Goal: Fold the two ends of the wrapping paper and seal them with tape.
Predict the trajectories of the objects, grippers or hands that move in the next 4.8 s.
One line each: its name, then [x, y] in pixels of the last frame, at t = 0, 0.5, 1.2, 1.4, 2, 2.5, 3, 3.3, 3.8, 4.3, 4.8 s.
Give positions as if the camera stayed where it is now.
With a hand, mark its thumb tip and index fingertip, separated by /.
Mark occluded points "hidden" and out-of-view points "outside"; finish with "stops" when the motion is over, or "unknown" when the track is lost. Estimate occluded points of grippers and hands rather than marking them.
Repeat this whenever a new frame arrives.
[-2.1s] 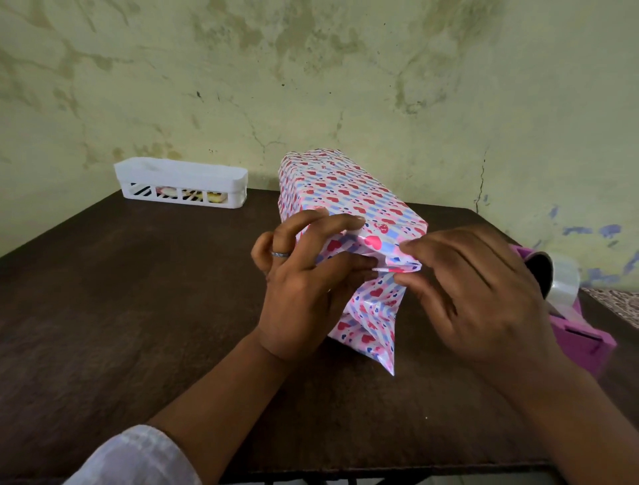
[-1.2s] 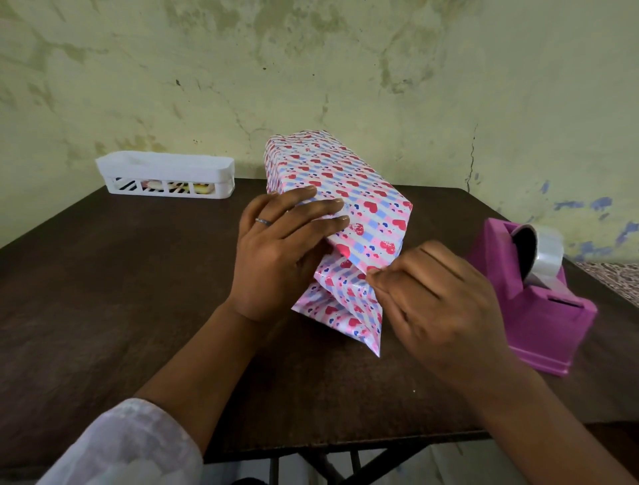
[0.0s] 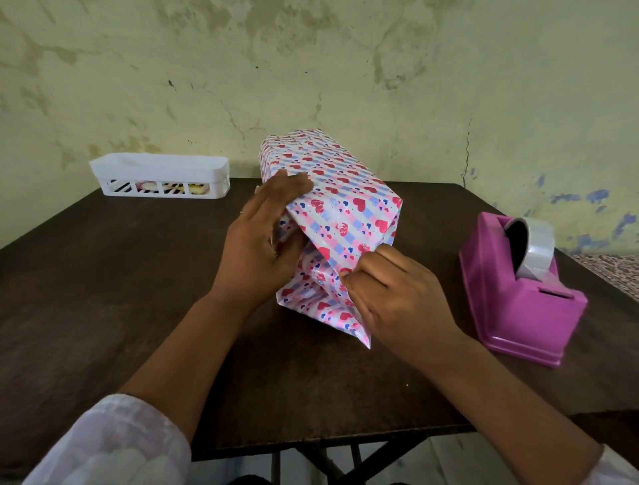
strip of clear tape: hidden hidden hidden hidden hidden [576, 275] [579, 268] [574, 324] [566, 325] [463, 328] hidden
left hand: [312, 227]/[306, 182] [330, 233]/[306, 189] [333, 251]/[346, 214] [338, 253]/[346, 218] [338, 254]/[346, 217] [343, 250]/[346, 212] [344, 251]/[346, 213] [337, 250]/[341, 214] [341, 251]/[342, 213] [339, 251]/[345, 216] [336, 253]/[335, 215]
right hand: [345, 284]/[349, 277] [339, 284]/[335, 268] [354, 313]/[343, 282] [470, 263]/[461, 246] [540, 262]/[547, 262] [576, 273]/[588, 275] [599, 265]/[581, 278] [572, 319]/[571, 340] [574, 321]/[575, 343] [471, 328]/[448, 310] [346, 261]/[341, 198]

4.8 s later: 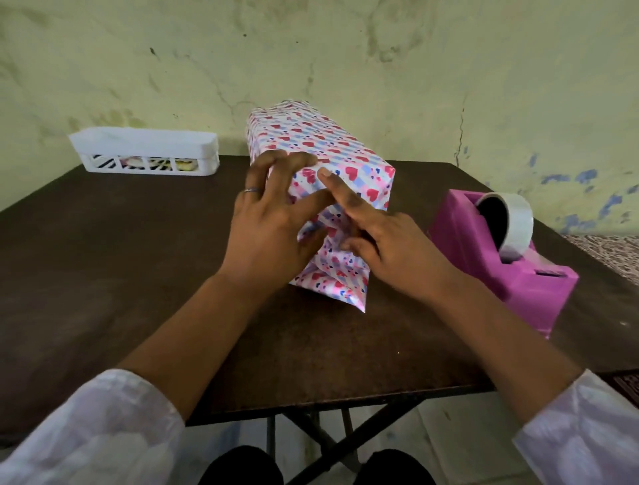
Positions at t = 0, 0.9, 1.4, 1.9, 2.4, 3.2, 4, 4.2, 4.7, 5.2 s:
box wrapped in heart-patterned paper: [321, 192] [319, 192] [314, 191] [314, 194] [333, 195] [363, 212] [341, 205] [343, 208] [340, 205] [337, 205]
left hand: [328, 226]/[327, 187] [319, 217]/[332, 188] [323, 222]/[330, 177] [272, 143]/[248, 153] [272, 199]/[298, 206] [354, 228]/[353, 161] [347, 235]/[354, 144] [346, 230]/[334, 151] [349, 221]/[335, 151] [324, 238]/[336, 152]
right hand: [338, 233]/[333, 167] [335, 218]/[374, 137] [384, 240]/[429, 168] [362, 244]/[358, 218] [393, 173]/[388, 164] [420, 269]/[419, 269] [330, 310]/[421, 225] [352, 290]/[405, 230] [334, 291]/[338, 232] [299, 328]/[284, 278]

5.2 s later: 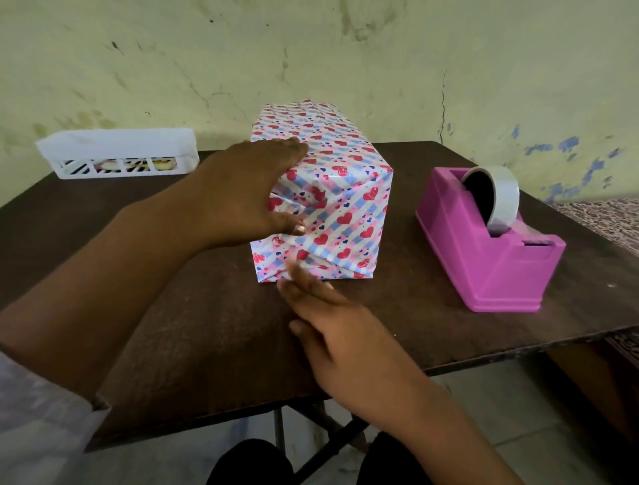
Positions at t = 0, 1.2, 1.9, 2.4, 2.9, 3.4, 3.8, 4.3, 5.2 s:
box wrapped in heart-patterned paper: [321, 192] [363, 181] [367, 181] [369, 183] [362, 182] [359, 182] [358, 179] [362, 178] [355, 178]
strip of clear tape: hidden hidden [533, 219] [524, 249] [543, 315] [349, 248] [337, 269] [341, 269] [334, 285]
left hand: [311, 227]/[315, 137] [353, 215]/[325, 134] [355, 216]/[321, 134] [357, 219]/[325, 136] [345, 217]/[326, 137] [339, 213]/[323, 139] [359, 209]/[345, 195] [339, 215]/[342, 195] [327, 208]/[325, 200]
right hand: [293, 321]/[273, 272] [509, 208]/[495, 221] [548, 215]/[544, 228] [522, 254]/[520, 270] [531, 299]/[539, 320] [349, 250]/[343, 249] [341, 270]/[335, 268] [345, 269]/[339, 269] [349, 271]/[341, 278]

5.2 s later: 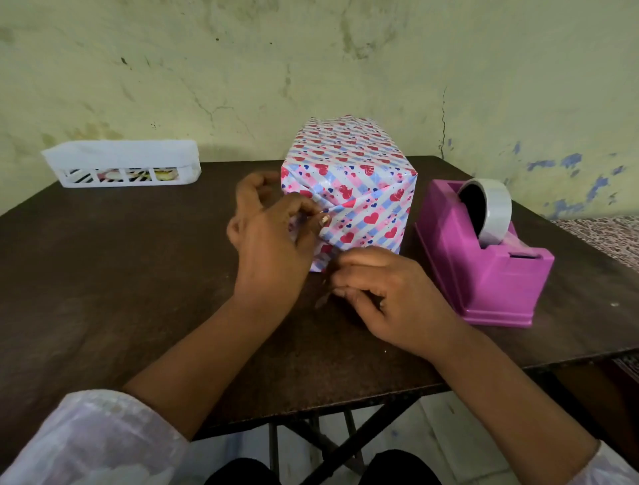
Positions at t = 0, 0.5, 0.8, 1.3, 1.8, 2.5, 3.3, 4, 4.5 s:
box wrapped in heart-patterned paper: [348, 190] [349, 192] [349, 195] [357, 194] [354, 195] [350, 199] [355, 202] [360, 201] [360, 201]
strip of clear tape: [324, 297] [356, 252] [359, 252] [362, 249] [335, 238] [324, 230] hidden hidden hidden
strip of clear tape: hidden hidden hidden hidden hidden hidden hidden [541, 229] [522, 264]
left hand: [320, 220]/[317, 211] [314, 218]/[310, 211] [325, 215]/[284, 143] [325, 215]/[320, 151] [332, 212]/[319, 155] [326, 226]/[320, 159] [338, 218]/[314, 156] stops
right hand: [340, 283]/[333, 290] [368, 245]/[352, 227] [364, 248]/[361, 201] [365, 246]/[372, 214] [338, 238]/[336, 239] [319, 225]/[333, 227] [487, 235]/[515, 235] [544, 224]/[568, 231] [513, 268]/[525, 272]

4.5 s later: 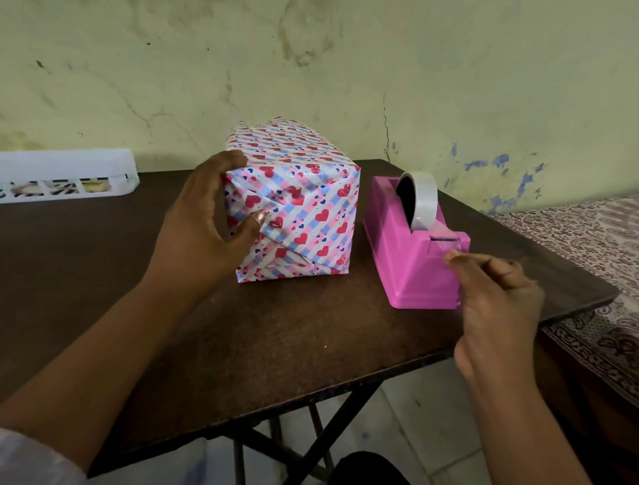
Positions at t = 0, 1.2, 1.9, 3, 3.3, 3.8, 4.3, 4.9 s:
box wrapped in heart-patterned paper: [294, 198] [289, 198] [294, 198] [279, 190] [280, 190] [282, 192] [283, 192] [292, 193]
strip of clear tape: [446, 248] [446, 249] [440, 263] [266, 214] hidden hidden hidden hidden
left hand: [268, 214]/[241, 151] [268, 213]/[243, 150] [273, 215]/[244, 152] [266, 212]/[241, 154] [257, 185]/[244, 161] [216, 159]/[240, 157] [251, 177]/[242, 159] [320, 224]/[287, 162]
right hand: [440, 253]/[448, 255] [445, 258]/[447, 266] [433, 261]/[434, 263] [270, 205]/[295, 174] [272, 201]/[299, 166] [307, 214]/[341, 187] [311, 209]/[336, 210] [449, 217]/[436, 238]

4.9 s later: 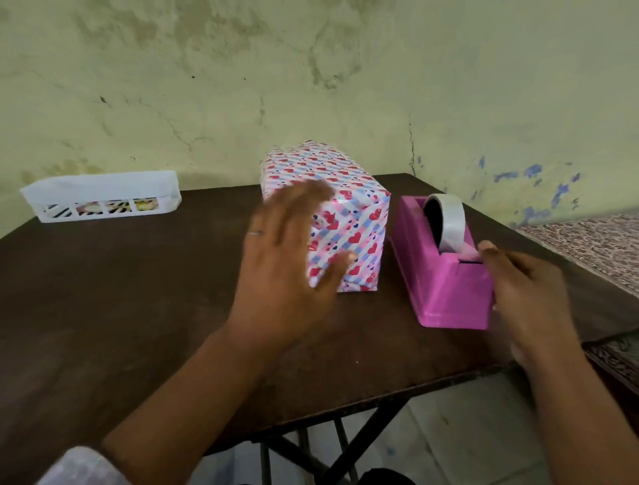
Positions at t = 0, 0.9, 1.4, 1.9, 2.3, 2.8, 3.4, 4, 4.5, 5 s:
strip of clear tape: hidden [473, 268] [472, 269] [459, 287] [352, 246] [339, 222] hidden hidden hidden hidden
strip of clear tape: hidden hidden hidden hidden hidden hidden hidden hidden [480, 235] [480, 270]
left hand: [355, 250]/[326, 194] [473, 271]/[450, 259] [465, 272]/[447, 257] [437, 273]/[430, 247] [335, 230]/[301, 173] [326, 217]/[307, 187] [326, 221]/[307, 188] [349, 247]/[338, 203] [459, 288]/[443, 264] [468, 289]/[449, 268]
right hand: [479, 241]/[466, 261] [475, 266]/[484, 274] [477, 263]/[486, 278] [452, 289]/[453, 275] [355, 241]/[382, 175] [338, 215]/[363, 176] [342, 215]/[400, 175] [508, 235]/[494, 263] [473, 234]/[486, 232] [484, 259]/[489, 270]

